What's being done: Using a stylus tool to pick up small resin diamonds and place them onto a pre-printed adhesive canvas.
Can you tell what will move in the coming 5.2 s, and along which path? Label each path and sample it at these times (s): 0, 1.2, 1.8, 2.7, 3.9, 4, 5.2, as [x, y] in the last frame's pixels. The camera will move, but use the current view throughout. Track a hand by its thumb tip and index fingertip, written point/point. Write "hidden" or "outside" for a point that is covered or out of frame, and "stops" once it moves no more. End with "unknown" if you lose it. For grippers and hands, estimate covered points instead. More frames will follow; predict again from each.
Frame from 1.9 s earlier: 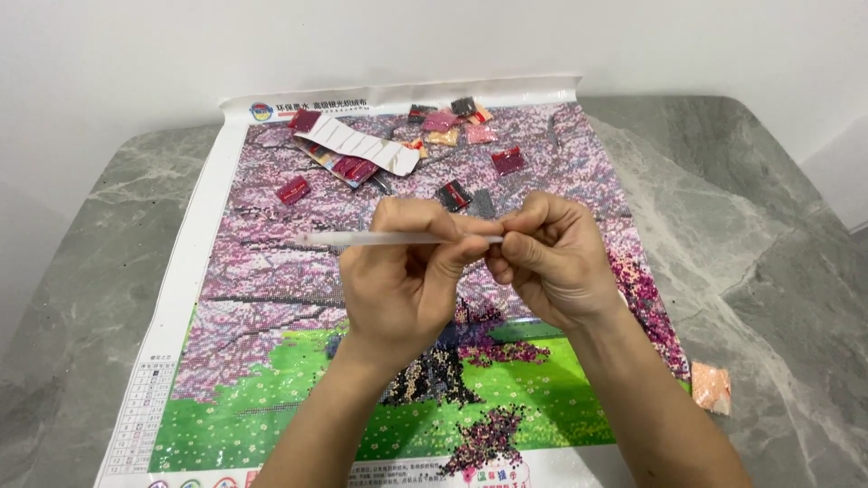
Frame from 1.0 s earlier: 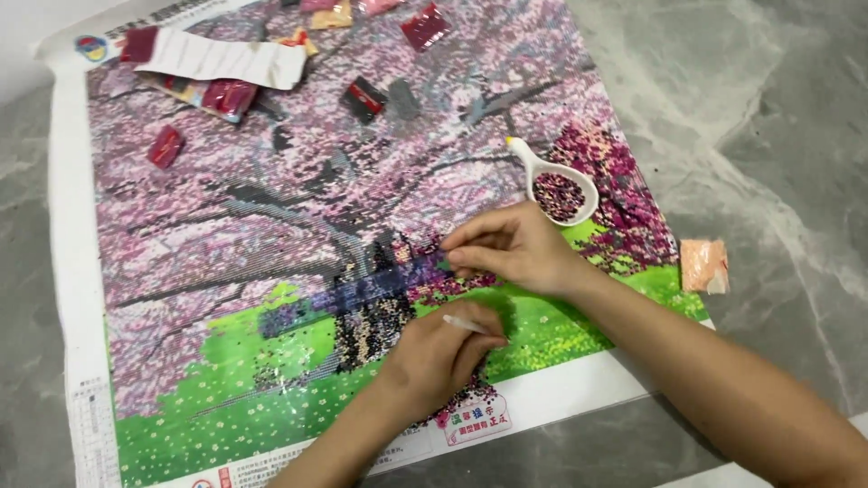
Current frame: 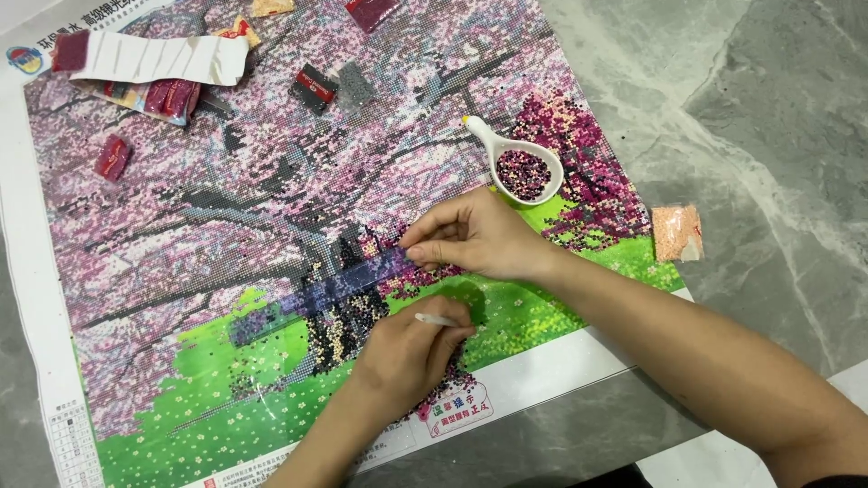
translucent white stylus pen: [442, 321] [268, 328] [287, 308] [329, 273] [280, 289] [285, 289] [260, 282]
transparent blue ruler: [366, 275] [366, 275] [366, 275] [366, 275] [360, 268] [359, 267] [354, 255]
left hand: [468, 327]/[464, 323] [319, 342]/[314, 338] [327, 305]/[324, 298] [361, 277]/[355, 275] [325, 283]/[318, 282] [331, 284]/[324, 283] [322, 289]/[318, 286]
right hand: [411, 258]/[400, 242] [411, 261]/[400, 241] [400, 266]/[394, 246] [399, 263]/[394, 244] [407, 227]/[400, 228] [408, 224]/[401, 225] [436, 198]/[433, 196]

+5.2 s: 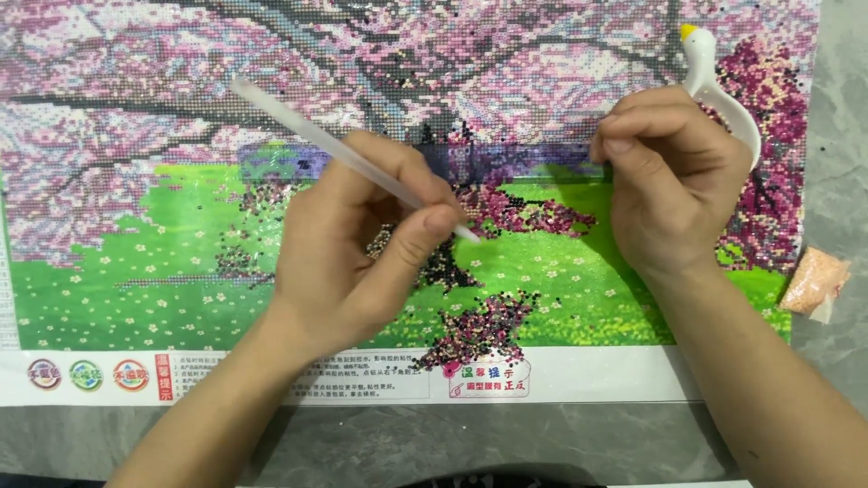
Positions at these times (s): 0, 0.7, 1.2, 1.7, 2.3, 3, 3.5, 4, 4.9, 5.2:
translucent white stylus pen: [355, 160] [224, 207] [294, 304] [354, 288] [364, 287] [356, 286] [363, 293] [349, 289] [361, 298] [362, 296]
transparent blue ruler: [454, 164] [442, 160] [429, 164] stops
left hand: [451, 212]/[440, 202] [334, 234]/[321, 227] [353, 307]/[348, 299] [386, 292]/[387, 286] [398, 290]/[393, 280] stops
right hand: [610, 133]/[610, 128] [605, 138]/[604, 131] [609, 139]/[607, 131] [598, 138]/[600, 131] [594, 139]/[594, 133] [592, 140]/[593, 133] [589, 142]/[590, 136] stops

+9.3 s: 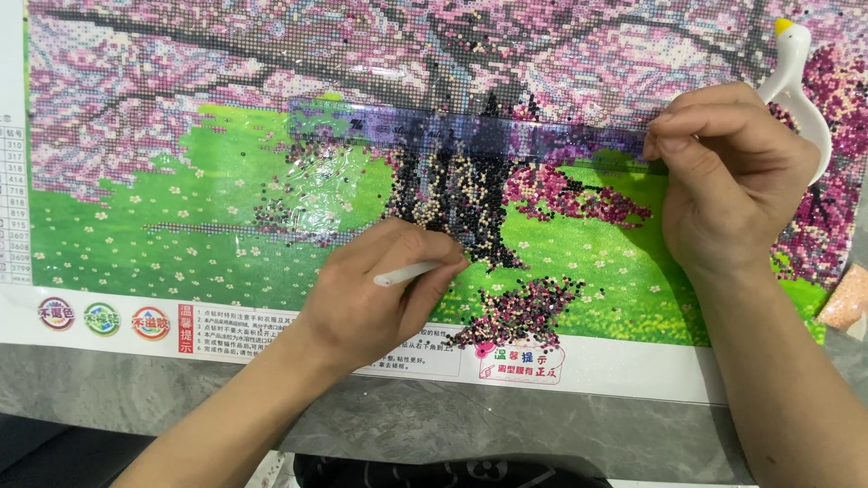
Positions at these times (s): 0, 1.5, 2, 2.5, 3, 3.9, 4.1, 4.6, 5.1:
translucent white stylus pen: [414, 271] [411, 265] [413, 261] [367, 232] [336, 222] [633, 255] [642, 244] [637, 248] [628, 253]
left hand: [458, 264]/[453, 257] [453, 259]/[450, 254] [453, 258]/[449, 252] [432, 244]/[428, 239] [417, 238]/[405, 235] [800, 333]/[768, 292] [809, 326]/[767, 292] [779, 322]/[748, 296] [748, 344]/[730, 312]
right hand: [665, 129]/[666, 125] [665, 130]/[666, 124] [590, 198]/[565, 204] [492, 258]/[457, 252] [519, 250]/[474, 247] [739, 310]/[716, 280] [730, 298]/[704, 273] [709, 294]/[691, 273] [746, 260]/[717, 243]

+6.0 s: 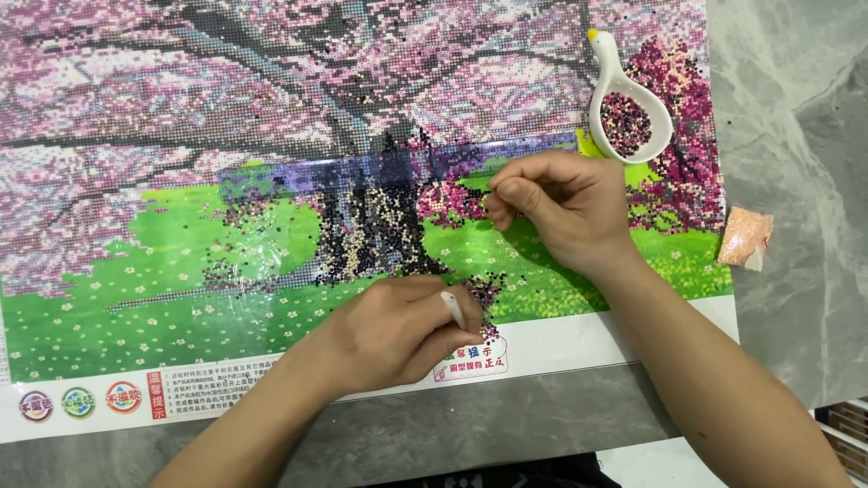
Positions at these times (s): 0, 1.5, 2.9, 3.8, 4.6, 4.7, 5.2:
translucent white stylus pen: [457, 312] [308, 287] [317, 205] [341, 218] [351, 233] stops
left hand: [487, 334]/[479, 330] [378, 332]/[364, 317] [373, 227]/[362, 223] [384, 237]/[370, 231] [389, 246]/[372, 243] stops
right hand: [500, 180]/[492, 182] [483, 196]/[486, 178] [481, 198]/[486, 176] [476, 203]/[482, 177] stops

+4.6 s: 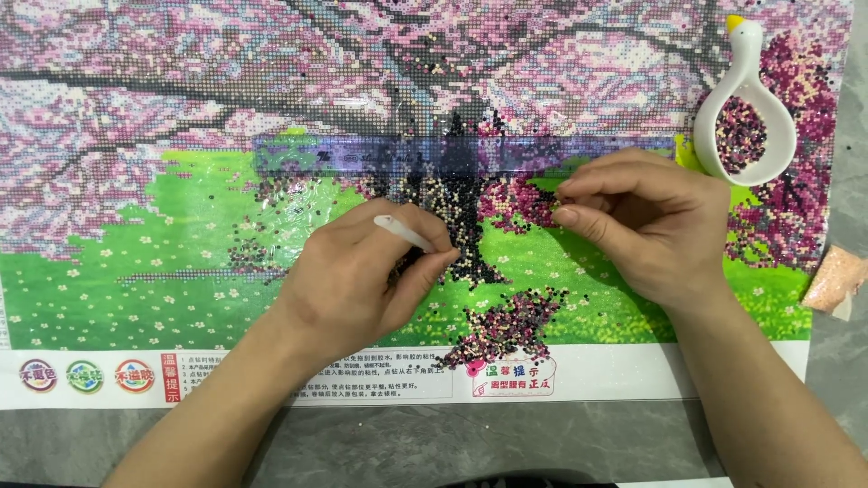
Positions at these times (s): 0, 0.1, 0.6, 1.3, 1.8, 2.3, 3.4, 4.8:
translucent white stylus pen: [411, 237] [412, 237] [405, 237] [394, 228] [399, 229] [398, 223] stops
left hand: [454, 258]/[435, 252] [453, 256]/[434, 252] [449, 255]/[433, 247] [441, 242]/[432, 232] [445, 247]/[432, 236] [447, 241]/[436, 232] [444, 242]/[432, 235] [449, 248]/[436, 237]
right hand: [555, 214]/[566, 186] [555, 215]/[566, 186] [553, 216]/[565, 186] [552, 217]/[563, 188] [553, 217]/[563, 189] [553, 217]/[563, 188] [536, 221]/[544, 207] [516, 239]/[506, 236]

